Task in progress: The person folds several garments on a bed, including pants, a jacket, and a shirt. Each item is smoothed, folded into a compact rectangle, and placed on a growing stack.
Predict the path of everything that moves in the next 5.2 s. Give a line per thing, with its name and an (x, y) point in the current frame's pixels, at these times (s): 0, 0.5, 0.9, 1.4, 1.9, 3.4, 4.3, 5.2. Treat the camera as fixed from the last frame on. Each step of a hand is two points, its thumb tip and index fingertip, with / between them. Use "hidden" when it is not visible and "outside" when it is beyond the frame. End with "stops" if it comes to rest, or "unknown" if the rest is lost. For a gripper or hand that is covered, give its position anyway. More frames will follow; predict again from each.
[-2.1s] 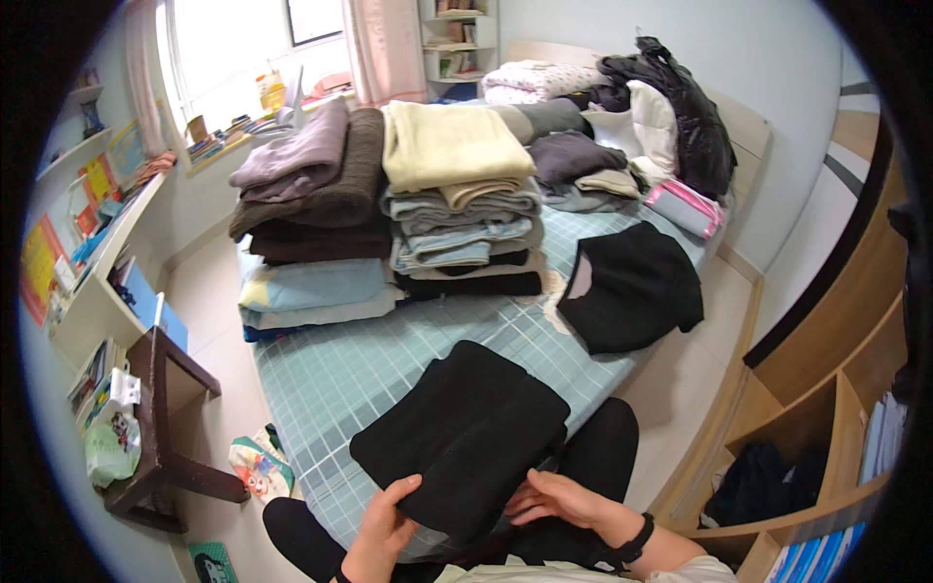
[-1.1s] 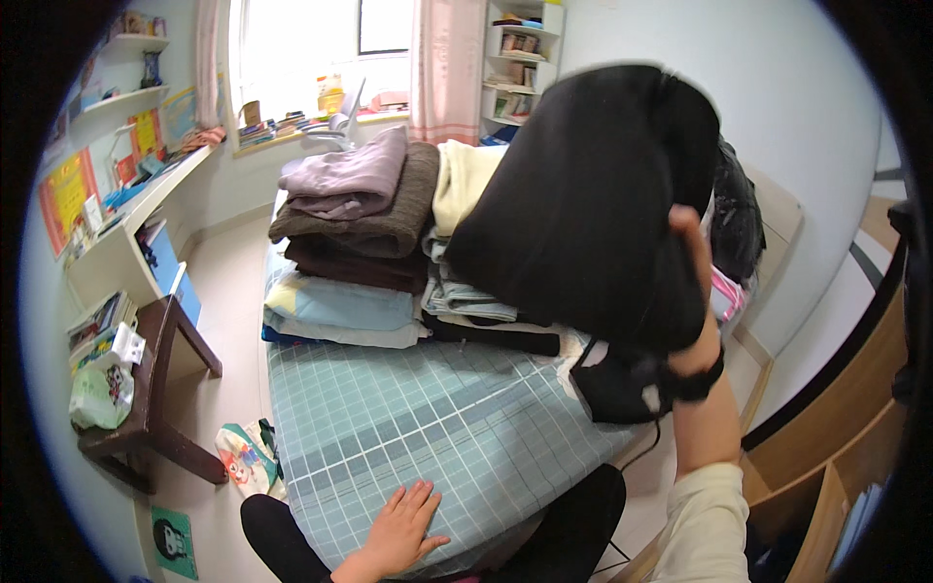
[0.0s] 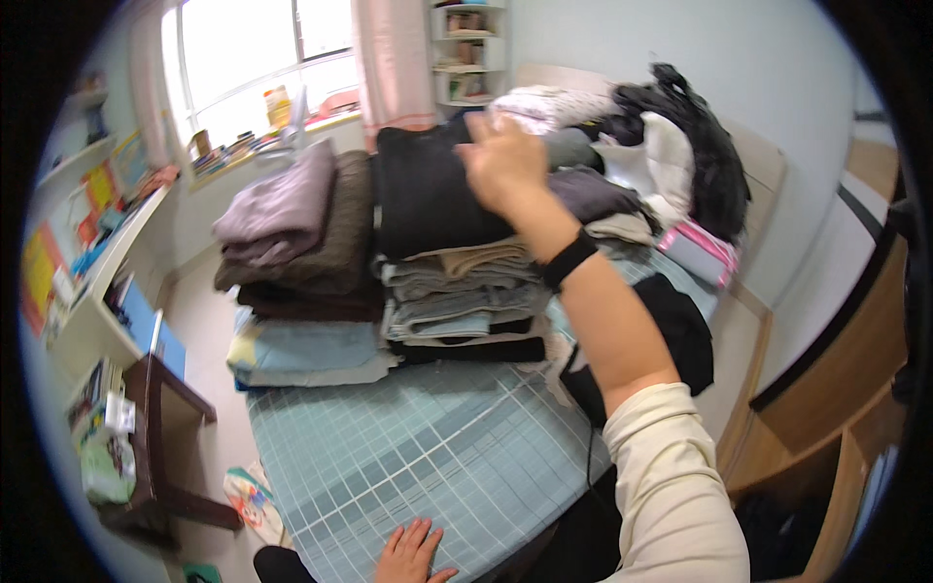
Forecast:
black zip jacket: (437, 187) (456, 193) stops
black pants: (674, 335) (655, 357) (649, 374) (464, 497) (393, 546) (411, 519) (415, 543) (439, 459)
left hand: (451, 571)/(438, 530) (446, 564)/(434, 527) (441, 555)/(419, 516) (330, 552)/(307, 518) (279, 544)/(260, 513) (225, 569)/(227, 555) outside/(209, 573) (235, 490)/(235, 478)
right hand: (465, 161)/(475, 136) (594, 351)/(608, 308) (607, 395)/(612, 382) outside (519, 450)/(517, 402) (649, 425)/(618, 409) (713, 435)/(709, 444) (676, 320)/(677, 332)

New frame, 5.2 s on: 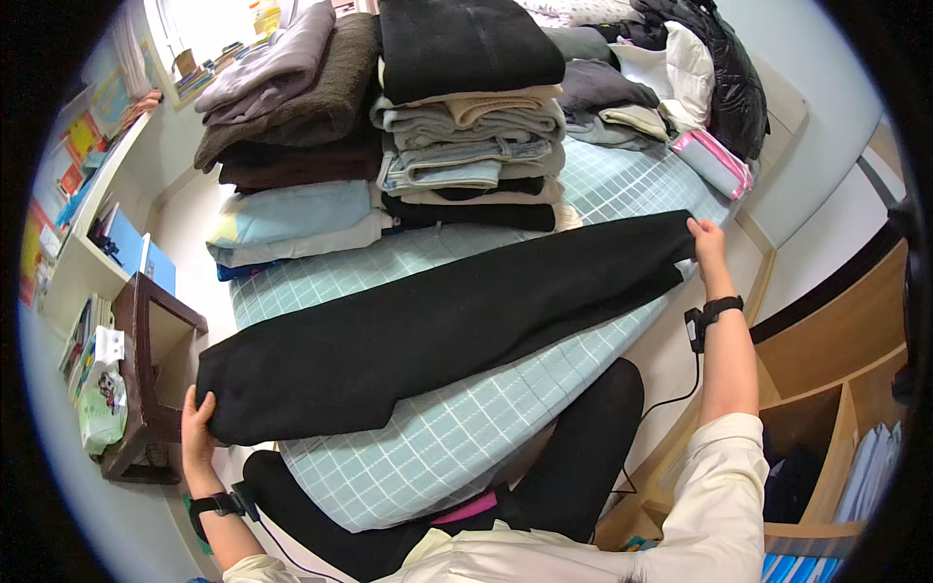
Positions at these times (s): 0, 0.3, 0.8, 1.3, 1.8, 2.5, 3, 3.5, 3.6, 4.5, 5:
black pants: (437, 324) (440, 330) (427, 322) (461, 355) (482, 341) (499, 336) (490, 344) (485, 341) (473, 346) (439, 361) (425, 376)
left hand: (218, 394)/(220, 381) (223, 393)/(226, 388) (173, 369)/(184, 358) (258, 392)/(263, 390) (252, 390)/(245, 388) (464, 426)/(490, 386) (473, 435)/(488, 408) (490, 441)/(498, 398) (447, 415)/(445, 374) (240, 348)/(232, 352) (283, 374)/(262, 364)
right hand: (690, 219)/(690, 232) (666, 252)/(672, 256) (707, 199)/(714, 202) (568, 330)/(559, 295) (690, 272)/(700, 272) (718, 237)/(713, 240) (692, 263)/(690, 262) (686, 263)/(691, 256) (687, 268)/(692, 266) (689, 257)/(691, 250) (497, 385)/(472, 355)

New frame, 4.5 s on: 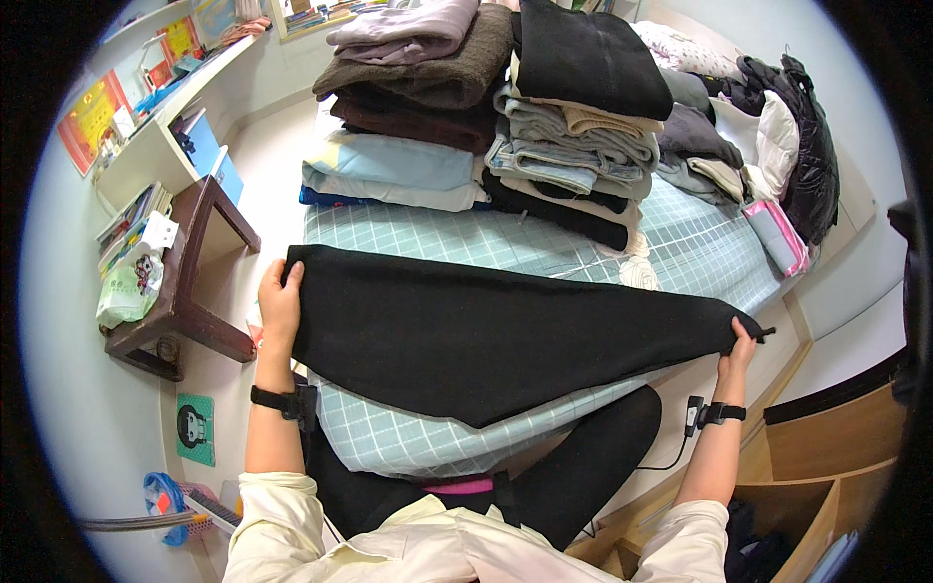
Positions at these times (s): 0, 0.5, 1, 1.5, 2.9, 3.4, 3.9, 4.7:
black pants: (488, 335) (473, 344) (467, 343) (450, 343) (481, 339) (461, 343) (472, 341) (490, 335)
left hand: (301, 268)/(291, 270) (338, 302)/(321, 287) (463, 336)/(446, 286) (332, 318)/(334, 272) (421, 323)/(418, 305) (399, 326)/(403, 280) (411, 339)/(398, 324) (485, 401)/(467, 369)
right hand: (733, 315)/(736, 309) (534, 373)/(521, 339) (544, 393)/(531, 360) (590, 376)/(606, 351) (444, 421)/(442, 381) (486, 372)/(484, 322) (520, 347)/(551, 315) (511, 355)/(525, 329)

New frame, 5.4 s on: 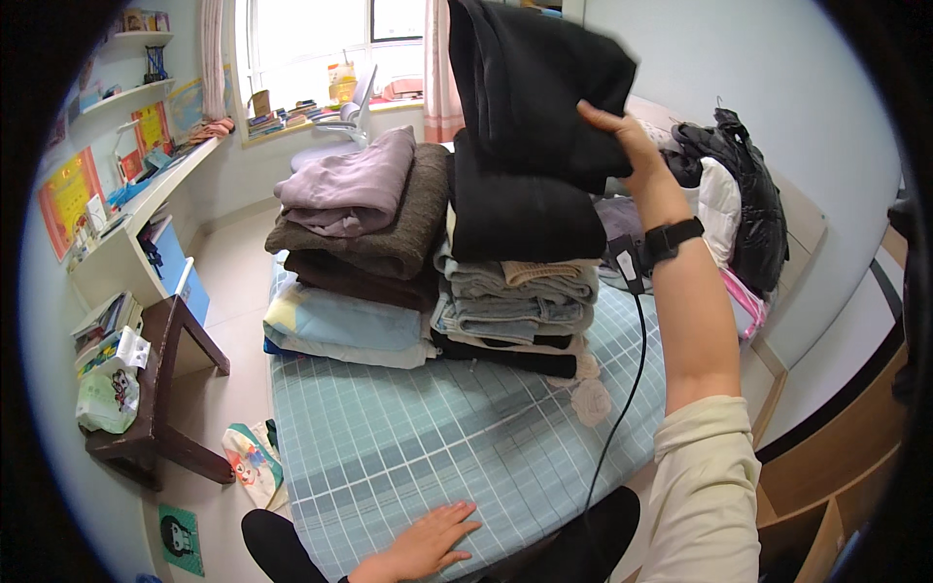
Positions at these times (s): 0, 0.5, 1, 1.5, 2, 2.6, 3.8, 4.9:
black pants: (536, 90) (526, 187) (525, 197) stops
dark gray printed sweatshirt: (618, 219) (618, 219) (618, 219) (634, 227) (659, 271) (642, 364) (643, 361) (391, 497)
bunch of beige, gray and black clothes: (656, 271) (656, 271) (656, 271) (659, 273) (690, 327) (627, 452) (596, 442) (596, 442)
left hand: (469, 555)/(476, 522) (468, 553)/(476, 522) (465, 545)/(465, 513) (455, 556)/(451, 528) (463, 543)/(463, 512) (479, 527)/(474, 498) (508, 470)/(512, 463) (346, 535)/(328, 506)
right hand: (582, 112)/(570, 111) (554, 175)/(554, 166) (637, 302)/(636, 269) (633, 273)/(627, 270) (664, 339)/(661, 336) (550, 442)/(548, 436) (647, 403)/(652, 367) (518, 518)/(536, 495)

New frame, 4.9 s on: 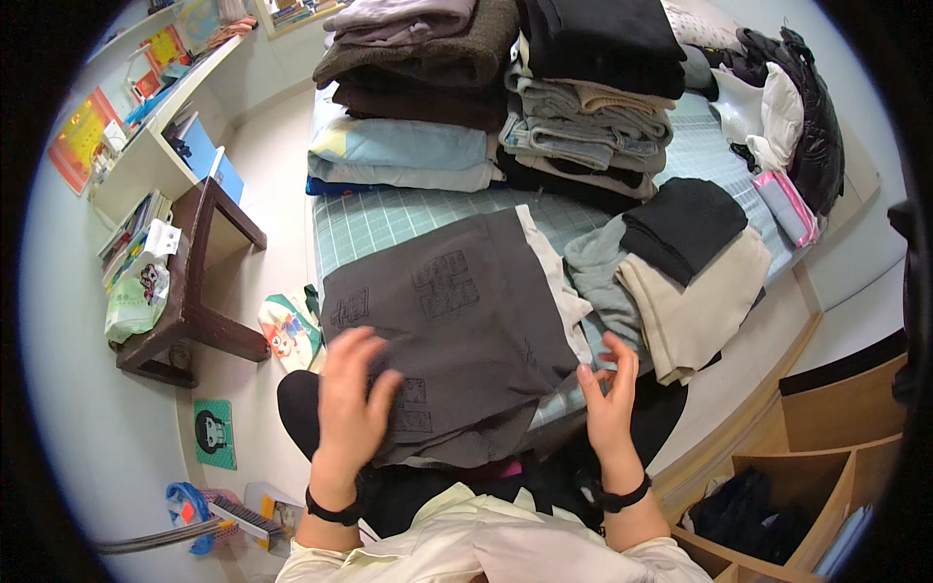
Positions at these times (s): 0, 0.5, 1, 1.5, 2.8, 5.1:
dark gray printed sweatshirt: (445, 332) (457, 312) (371, 357) (356, 367) (506, 314) (510, 324)
left hand: (389, 383)/(372, 343) (379, 348)/(396, 298) (190, 411)/(187, 389) (177, 419)/(177, 397) (369, 334)/(387, 303) (288, 391)/(283, 349)
right hand: (581, 368)/(601, 343) (407, 424)/(392, 407) (550, 327)/(560, 298) (503, 316)/(503, 310) (627, 321)/(613, 284) (605, 364)/(616, 330)

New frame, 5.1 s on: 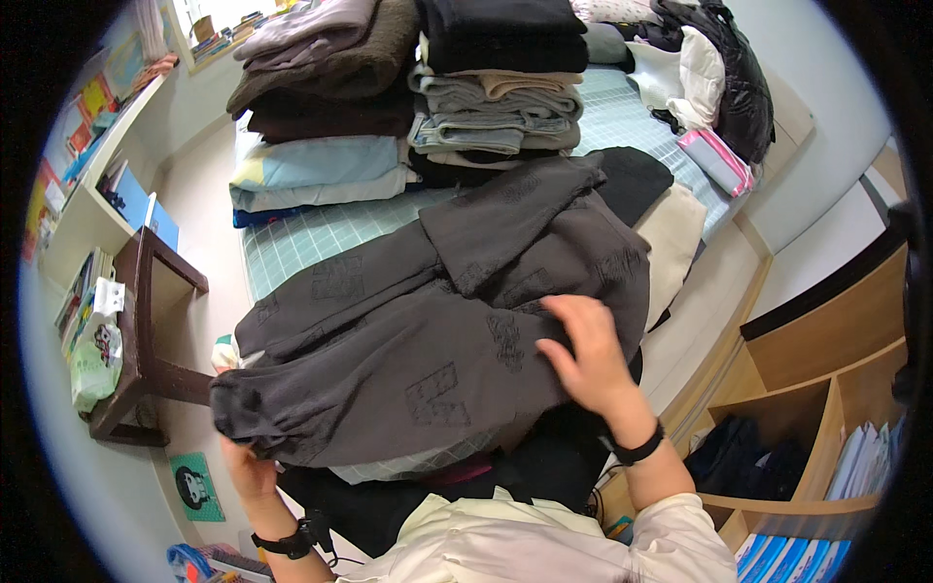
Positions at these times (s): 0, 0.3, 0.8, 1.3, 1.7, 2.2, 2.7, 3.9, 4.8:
dark gray printed sweatshirt: (445, 321) (448, 321) (455, 315) (457, 293) (452, 283) (427, 305) (402, 316) (423, 315) (393, 330)
left hand: (246, 426)/(235, 386) (231, 415)/(249, 392) (278, 398)/(263, 354) (466, 320)/(459, 306) (437, 297)/(407, 245) (458, 390)/(441, 328) (448, 404)/(433, 342) (288, 378)/(288, 369) (279, 376)/(268, 369)
right hand: (549, 342)/(552, 307) (552, 381)/(553, 353) (638, 308)/(612, 294) (630, 265)/(616, 247) (617, 271)/(604, 254) (561, 234)/(563, 230) (526, 35)/(529, 27) (493, 170)/(514, 161) (501, 263)/(496, 246)

